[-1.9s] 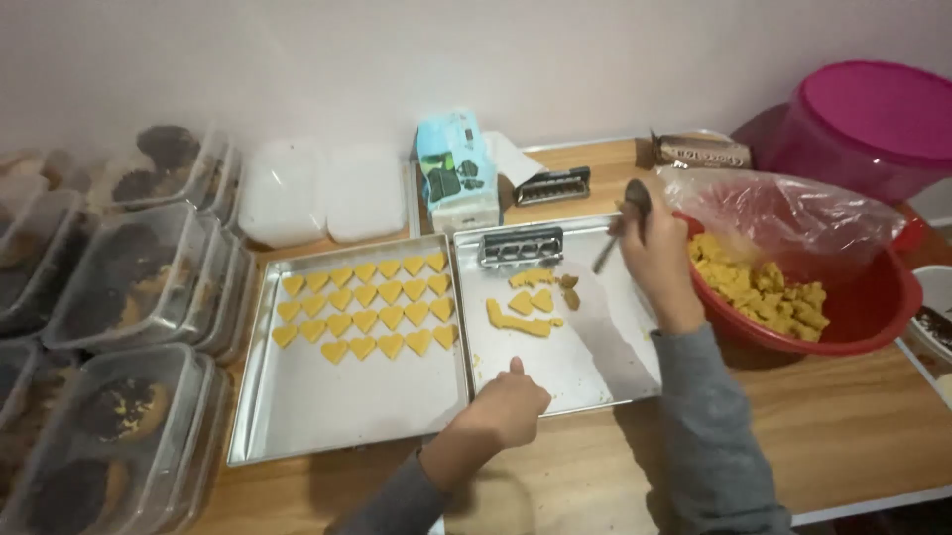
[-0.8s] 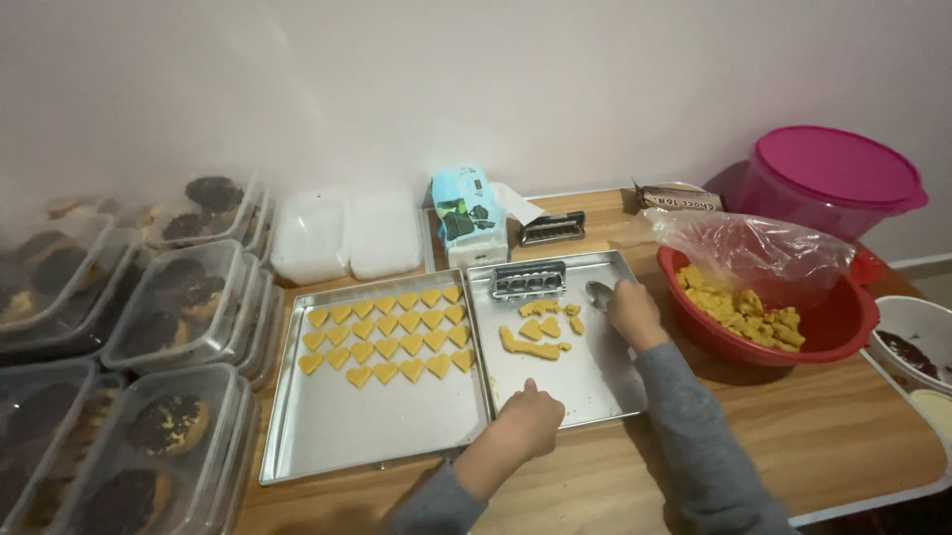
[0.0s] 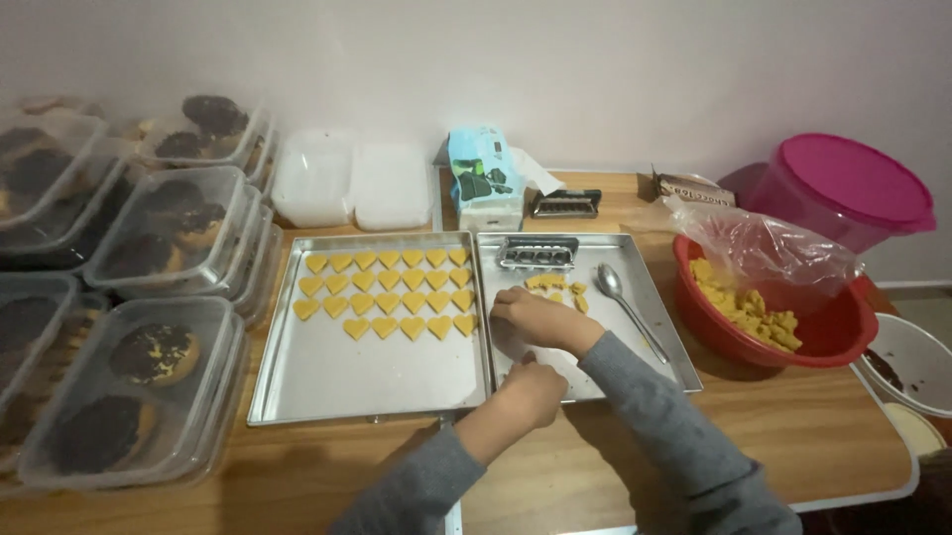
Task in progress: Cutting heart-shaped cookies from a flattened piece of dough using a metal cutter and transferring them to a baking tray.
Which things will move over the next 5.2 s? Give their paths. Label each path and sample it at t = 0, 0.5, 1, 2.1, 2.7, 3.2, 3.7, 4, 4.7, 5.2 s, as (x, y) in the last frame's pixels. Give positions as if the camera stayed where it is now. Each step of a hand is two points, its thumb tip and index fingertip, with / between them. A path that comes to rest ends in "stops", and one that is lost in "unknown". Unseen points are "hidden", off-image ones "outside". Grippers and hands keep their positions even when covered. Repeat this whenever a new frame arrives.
long dough scrap: hidden hidden (557, 328) (557, 324) (571, 347) (567, 341) (568, 339) (568, 338) (569, 336) (591, 315)
left hand: (548, 400)/(545, 398) (550, 401)/(542, 402) (543, 402)/(545, 401) (532, 406)/(535, 399) (520, 401)/(536, 402) (522, 399)/(534, 408) (534, 404)/(537, 400) (533, 406)/(534, 401) (533, 403)/(534, 400) (524, 399)/(535, 405)
right hand: (517, 324)/(494, 319) (537, 359)/(520, 350) (580, 345)/(560, 325) (564, 333)/(561, 314) (589, 310)/(582, 303) (563, 363)/(561, 336) (577, 341)/(545, 317) (572, 333)/(535, 318) (578, 343)/(555, 333) (597, 324)/(586, 306)

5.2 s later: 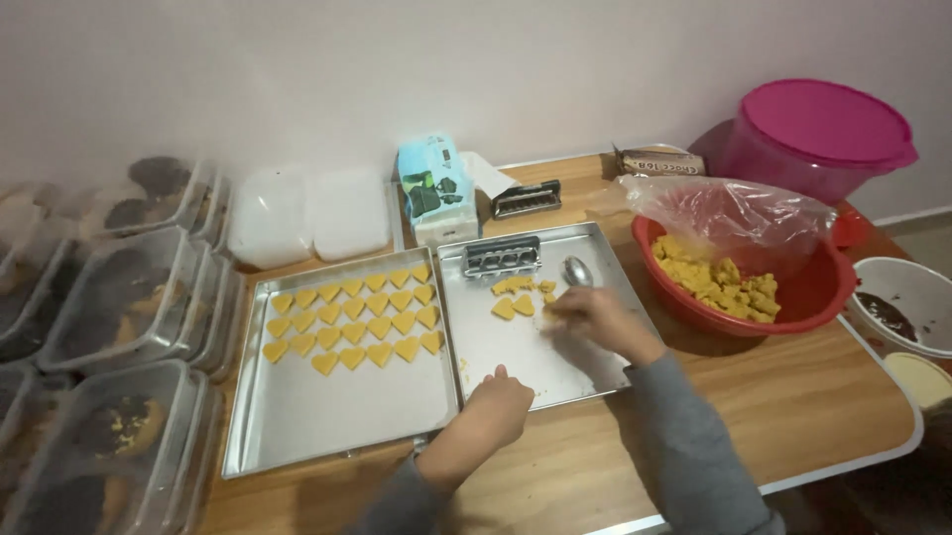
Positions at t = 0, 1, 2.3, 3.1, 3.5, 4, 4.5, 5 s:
long dough scrap: (552, 317) (540, 295) hidden (552, 317) (551, 321) (552, 318) (555, 321) (550, 288)
right hand: (560, 325)/(546, 308) (535, 300)/(537, 300) (520, 277)/(530, 277) (553, 330)/(540, 300) (556, 314)/(539, 315) (560, 323)/(540, 314) (560, 320)/(545, 311) (553, 289)/(555, 279)

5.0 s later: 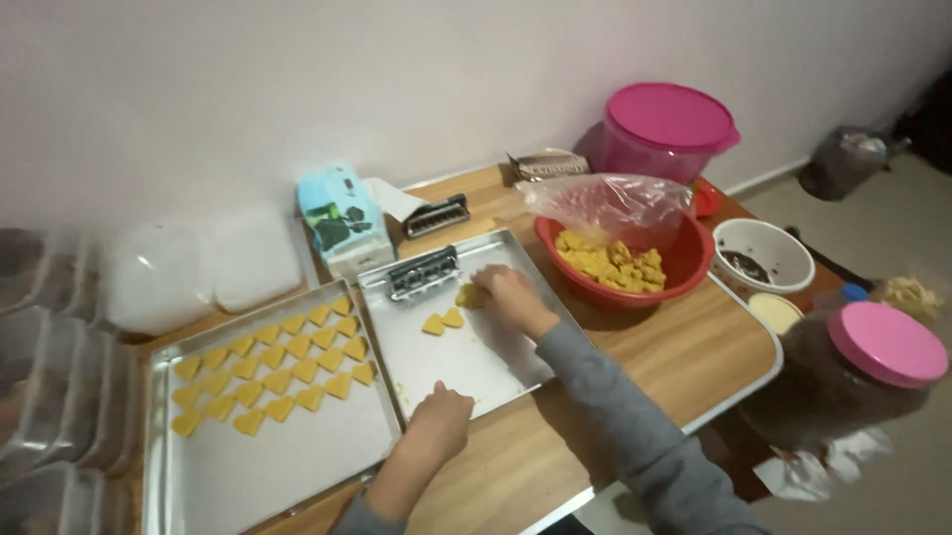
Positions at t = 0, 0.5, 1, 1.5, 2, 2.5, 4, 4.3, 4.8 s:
metal spoon: (502, 300) (502, 300) (502, 300) (511, 295) (508, 288) (504, 278) (499, 275) (490, 278) (491, 280)
right hand: (474, 296)/(474, 287) (678, 11)/outside (524, 276)/(520, 271) (529, 297)/(523, 297) (530, 287)/(532, 284) (503, 269)/(502, 273) (493, 278)/(491, 271) (482, 286)/(480, 280) (486, 289)/(479, 284)

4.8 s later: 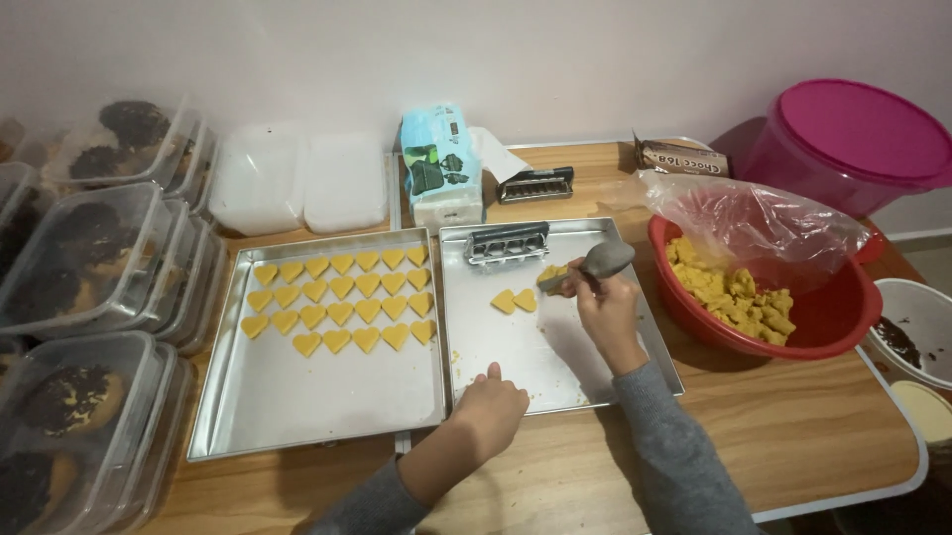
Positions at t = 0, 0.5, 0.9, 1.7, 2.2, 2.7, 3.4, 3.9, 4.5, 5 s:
metal spoon: (589, 269) (604, 265) (600, 267) (577, 227) (557, 227) (555, 232) (546, 237) (546, 239) (539, 239) (536, 251)
right hand: (575, 275)/(569, 268) (586, 265)/(585, 261) (588, 265)/(588, 260) (577, 223)/(575, 220) (558, 220)/(553, 220) (557, 228)/(554, 224) (546, 234)/(548, 235) (546, 240)/(548, 237) (543, 238)/(539, 237) (540, 252)/(540, 246)

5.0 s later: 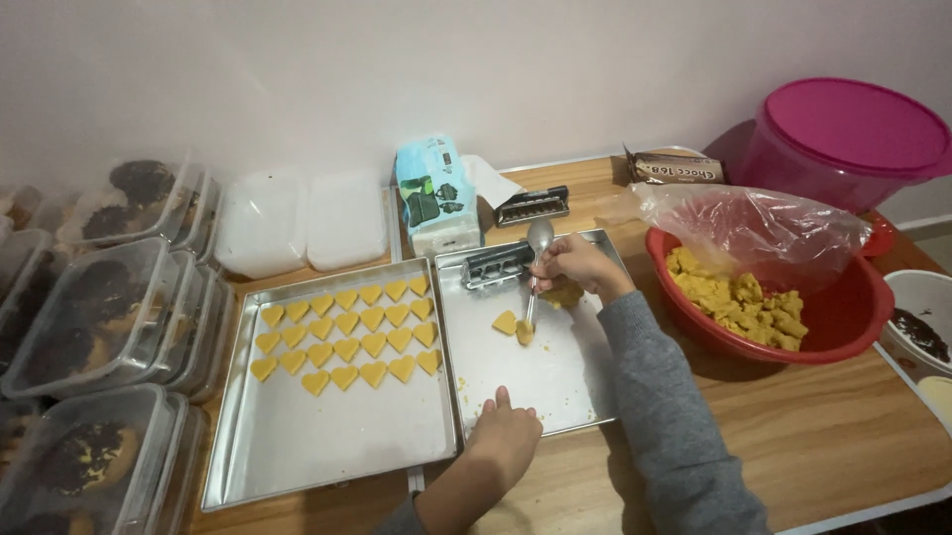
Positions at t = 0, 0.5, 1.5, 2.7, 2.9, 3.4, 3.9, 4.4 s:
metal spoon: (535, 273) (535, 272) (621, 238) (590, 310) (565, 326) (561, 360) (546, 386) (573, 350)
heart-shaped dough cookie: (524, 333) (523, 334) (532, 336) (496, 367) (485, 361) (478, 358) stops
left hand: (505, 434)/(524, 424) (504, 437)/(521, 428) (522, 342)/(546, 316) (501, 365)/(494, 348) (493, 366)/(478, 339) (485, 366)/(476, 340) stops
right hand: (540, 274)/(539, 268) (541, 280)/(541, 274) (607, 249)/(604, 237) (591, 305)/(584, 296) (559, 328)/(551, 321) (550, 364)/(541, 357) (545, 392)/(528, 384) (574, 345)/(568, 336)

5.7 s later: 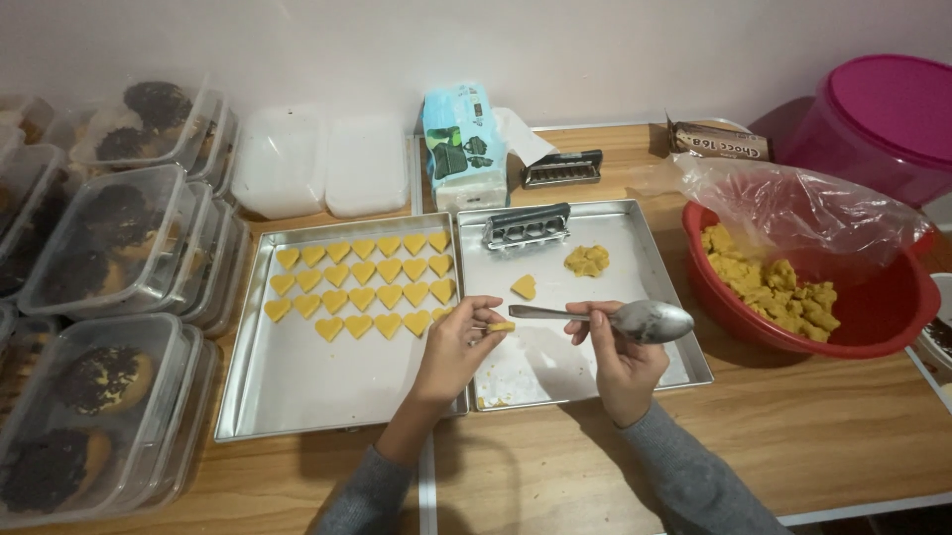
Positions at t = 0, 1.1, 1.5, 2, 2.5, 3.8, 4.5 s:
metal spoon: (599, 317) (596, 322) (575, 360) (554, 362) (586, 324) (597, 320) (584, 345)
left hand: (502, 334)/(498, 299) (500, 335)/(498, 301) (497, 330)/(493, 298) (497, 326)/(492, 299) (495, 320)/(491, 302) (501, 323)/(496, 301) (490, 314)/(495, 297)
right hand: (596, 313)/(591, 303) (590, 317)/(585, 306) (557, 350)/(542, 344) (545, 379)/(527, 356) (582, 323)/(576, 311) (594, 320)/(587, 307) (566, 345)/(569, 331)

